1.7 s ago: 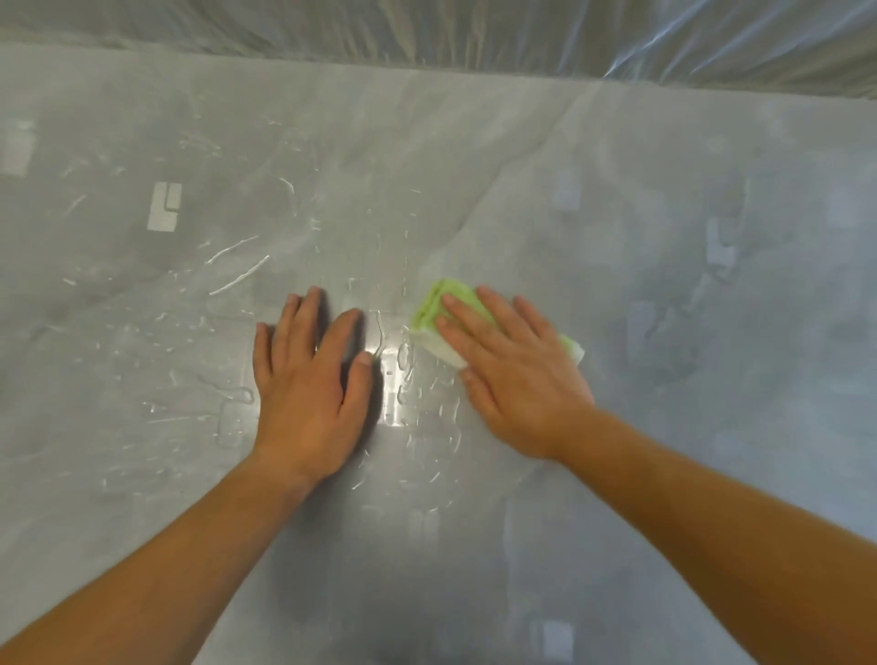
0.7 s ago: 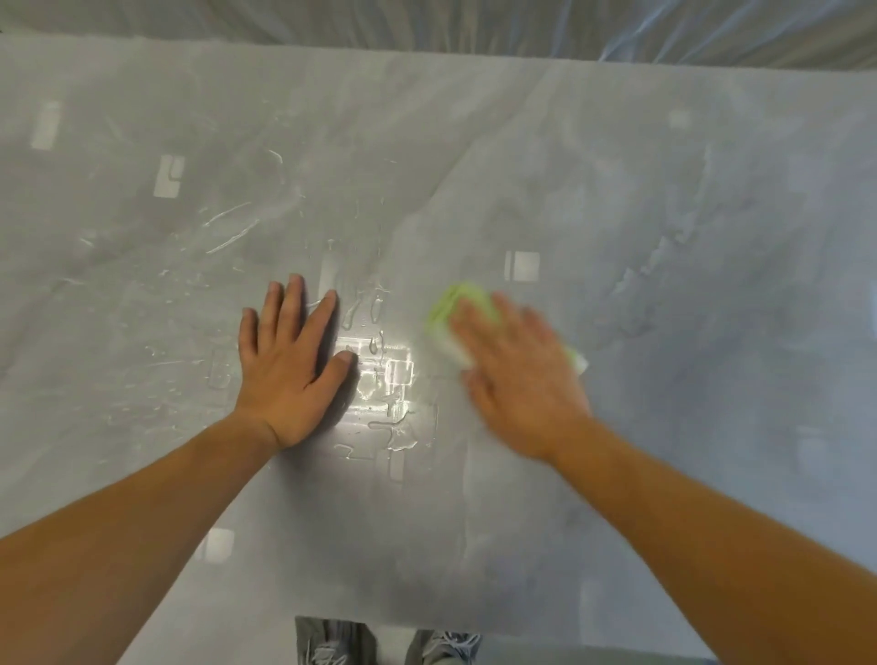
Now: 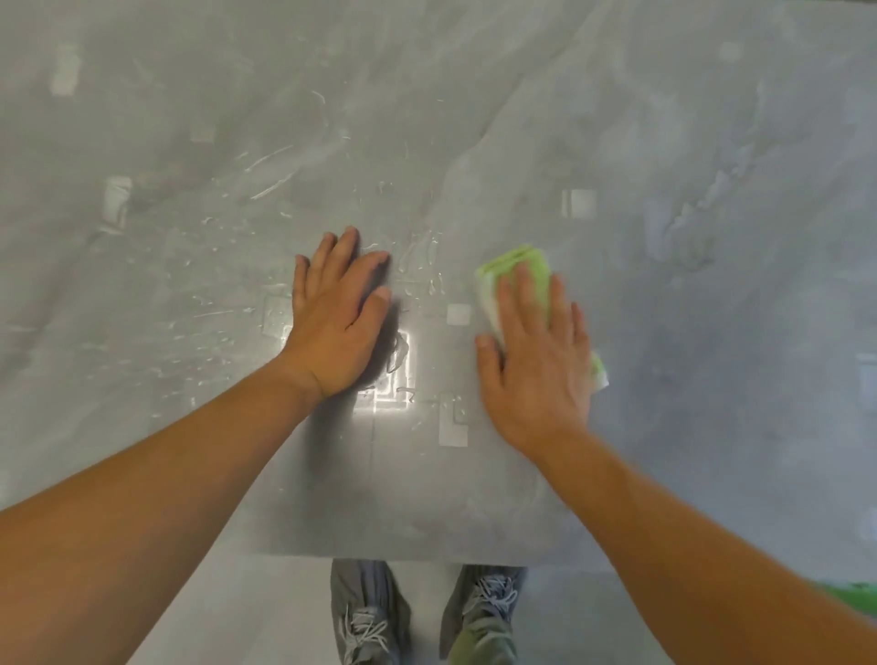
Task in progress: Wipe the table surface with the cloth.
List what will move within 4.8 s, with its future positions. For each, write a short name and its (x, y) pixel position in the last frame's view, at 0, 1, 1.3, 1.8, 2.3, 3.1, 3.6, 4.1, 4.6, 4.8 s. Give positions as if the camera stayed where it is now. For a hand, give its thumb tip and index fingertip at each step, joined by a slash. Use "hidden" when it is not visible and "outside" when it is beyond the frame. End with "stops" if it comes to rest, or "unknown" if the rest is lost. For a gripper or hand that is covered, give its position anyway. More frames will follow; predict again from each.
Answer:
folded green and white cloth: (529, 304) (648, 357) (459, 458) (364, 460) (344, 409) (425, 223) (402, 176) (403, 130) (382, 72) (421, 27)
left hand: (380, 286)/(390, 255) (389, 367)/(382, 311) (368, 386)/(367, 332) (281, 368)/(282, 322) (256, 339)/(281, 297) (271, 256)/(271, 212) (284, 153)/(271, 115) (291, 138)/(285, 118) (280, 117)/(272, 79) (273, 119)/(272, 75)
right hand: (485, 336)/(506, 280) (617, 388)/(630, 331) (425, 514)/(430, 444) (311, 507)/(341, 438) (322, 465)/(314, 404) (379, 255)/(410, 199) (362, 217)/(381, 162) (372, 174)/(377, 125) (355, 107)/(355, 70) (399, 55)/(396, 23)

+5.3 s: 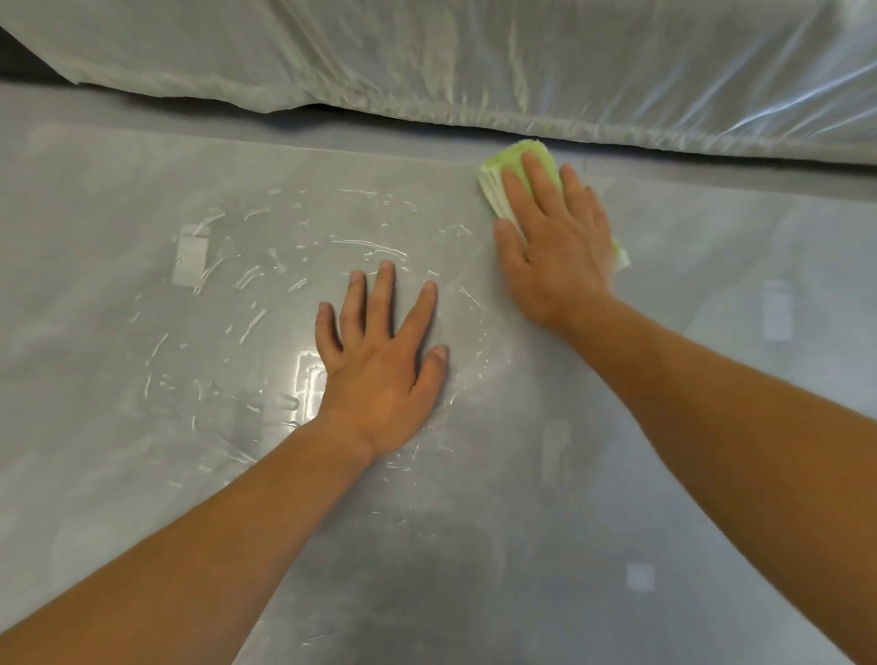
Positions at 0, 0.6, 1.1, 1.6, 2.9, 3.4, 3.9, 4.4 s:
folded green and white cloth: (537, 196) (498, 277) (453, 320) (435, 370) (430, 471) (461, 509) (428, 618) (327, 611)
left hand: (437, 343)/(430, 279) (442, 346)/(422, 275) (358, 356)/(333, 291) (360, 356)/(331, 290) (319, 473)/(309, 411) (332, 482)/(301, 409) (286, 514)/(284, 436) (244, 564)/(259, 482)
right hand: (506, 219)/(510, 170) (475, 323)/(468, 264) (433, 372)/(424, 312) (421, 430)/(396, 371) (396, 524)/(398, 448) (418, 561)/(430, 480) (380, 660)/(411, 577) outside/(297, 591)

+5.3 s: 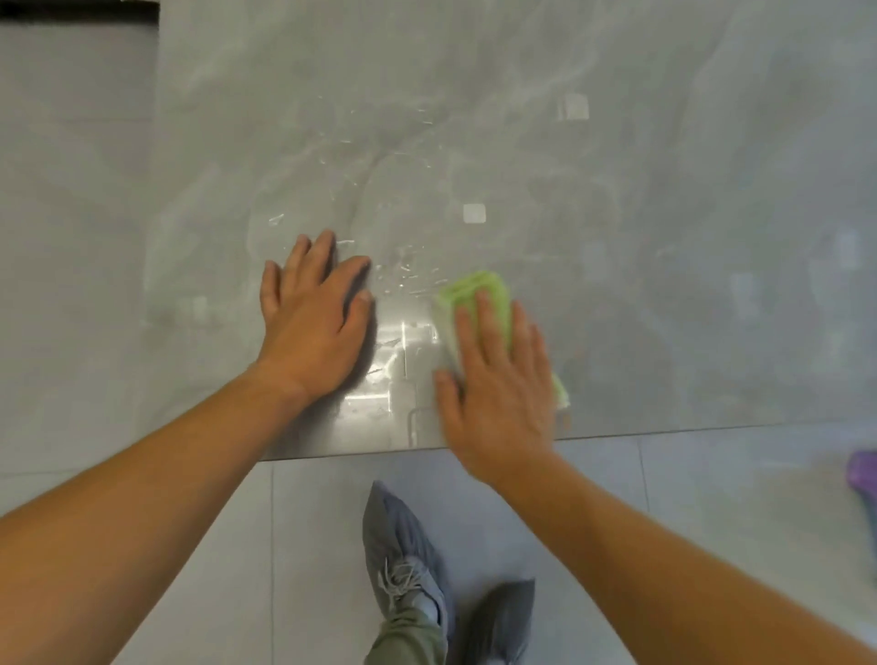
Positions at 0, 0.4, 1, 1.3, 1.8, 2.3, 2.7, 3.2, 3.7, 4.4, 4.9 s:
folded green and white cloth: (488, 332) (545, 307) (659, 336) (437, 354) (398, 308) (418, 226) (443, 112) (471, 42) outside outside outside
left hand: (360, 289)/(364, 261) (342, 304)/(349, 272) (366, 316)/(349, 273) (339, 284)/(340, 271) (302, 240)/(289, 189) (327, 184)/(312, 140) (321, 112)/(303, 81) (346, 46)/(328, 25) (354, 61)/(329, 27) (351, 57)/(326, 20) (336, 45)/(321, 35)
right hand: (441, 364)/(465, 299) (507, 329)/(531, 277) (622, 356)/(644, 307) (407, 411)/(407, 343) (382, 367)/(368, 306) (398, 278)/(390, 224) (406, 155)/(421, 101) (438, 82)/(446, 35) outside outside outside

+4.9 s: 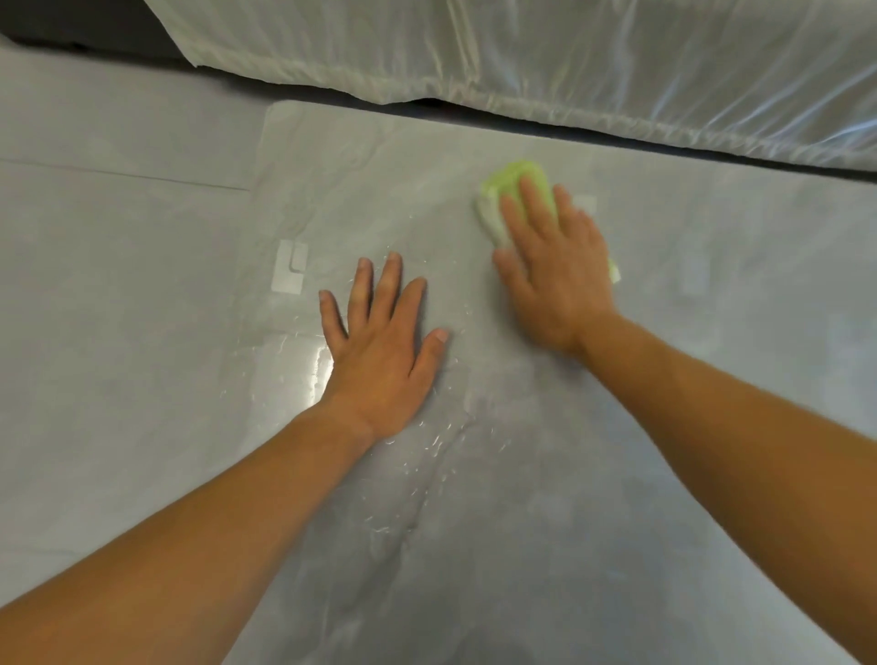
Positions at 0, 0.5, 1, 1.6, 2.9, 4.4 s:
folded green and white cloth: (532, 215) (516, 364) (486, 433) (495, 430) (412, 612) (367, 601)
left hand: (440, 324)/(419, 276) (415, 367)/(399, 303) (395, 358)/(393, 312) (379, 466)/(379, 412) (320, 635)/(328, 543) (290, 574)/(299, 484)
right hand: (498, 253)/(502, 200) (494, 413)/(488, 351) (462, 488)/(456, 422) (482, 474)/(471, 412) outside/(392, 579) (352, 650)/(342, 575)

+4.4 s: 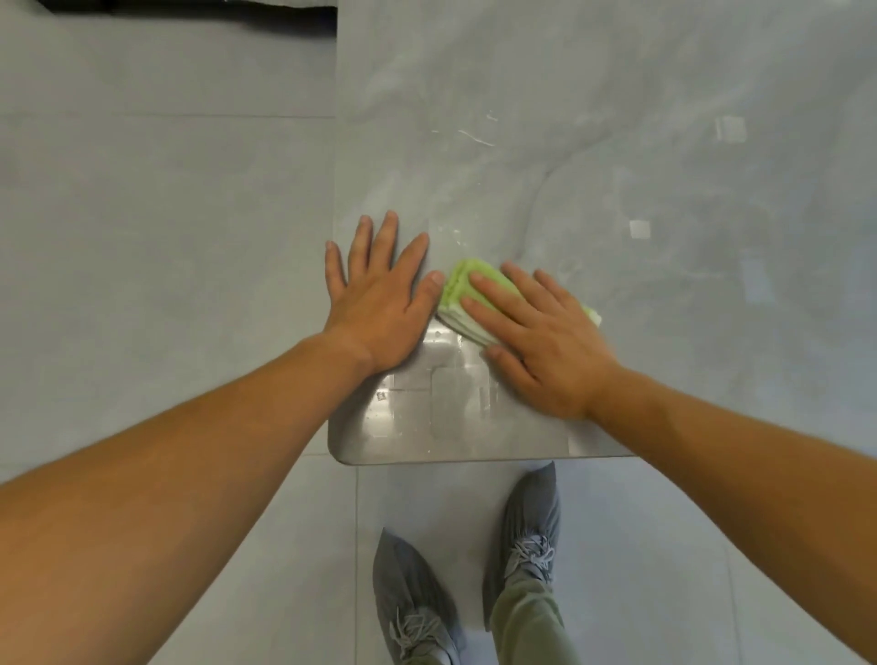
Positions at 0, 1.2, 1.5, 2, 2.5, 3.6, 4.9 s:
folded green and white cloth: (497, 302) (545, 45) (533, 63) outside outside (483, 60) (513, 203)
left hand: (435, 272)/(420, 229) (428, 59)/(401, 27) (433, 46)/(401, 8) (430, 42)/(400, 7) (417, 50)/(394, 9) (418, 89)/(400, 59) (416, 274)/(399, 235)
right hand: (491, 343)/(470, 292) (519, 58)/(524, 29) (520, 93)/(509, 65) outside outside (459, 85)/(456, 58) (497, 234)/(489, 195)

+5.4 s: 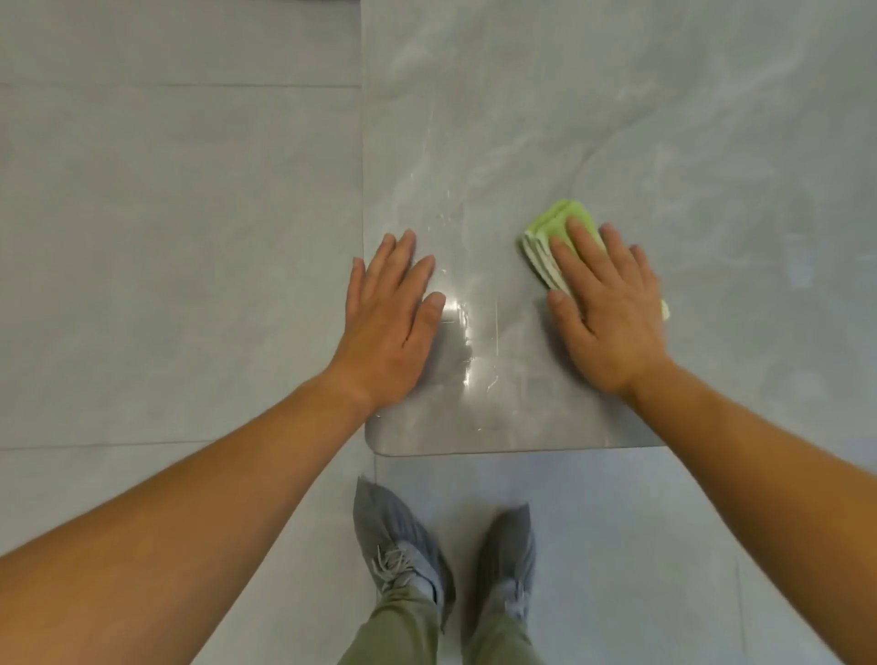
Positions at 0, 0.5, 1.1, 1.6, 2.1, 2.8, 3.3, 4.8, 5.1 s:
folded green and white cloth: (577, 252) (534, 334) (454, 252) (497, 201) (500, 11) outside outside (410, 210) (409, 252)
left hand: (432, 289)/(429, 251) (422, 286)/(424, 256) (401, 215)/(379, 183) (391, 209)/(379, 178) (419, 105)/(389, 59) (429, 119)/(395, 75) (449, 205)/(422, 158) (456, 396)/(439, 343) (454, 399)/(436, 347)
right hand: (555, 286)/(559, 233) (524, 377)/(510, 324) (427, 305)/(420, 248) (478, 240)/(476, 193) (480, 27)/outside outside outside (408, 241)/(382, 200) (415, 297)/(382, 259)

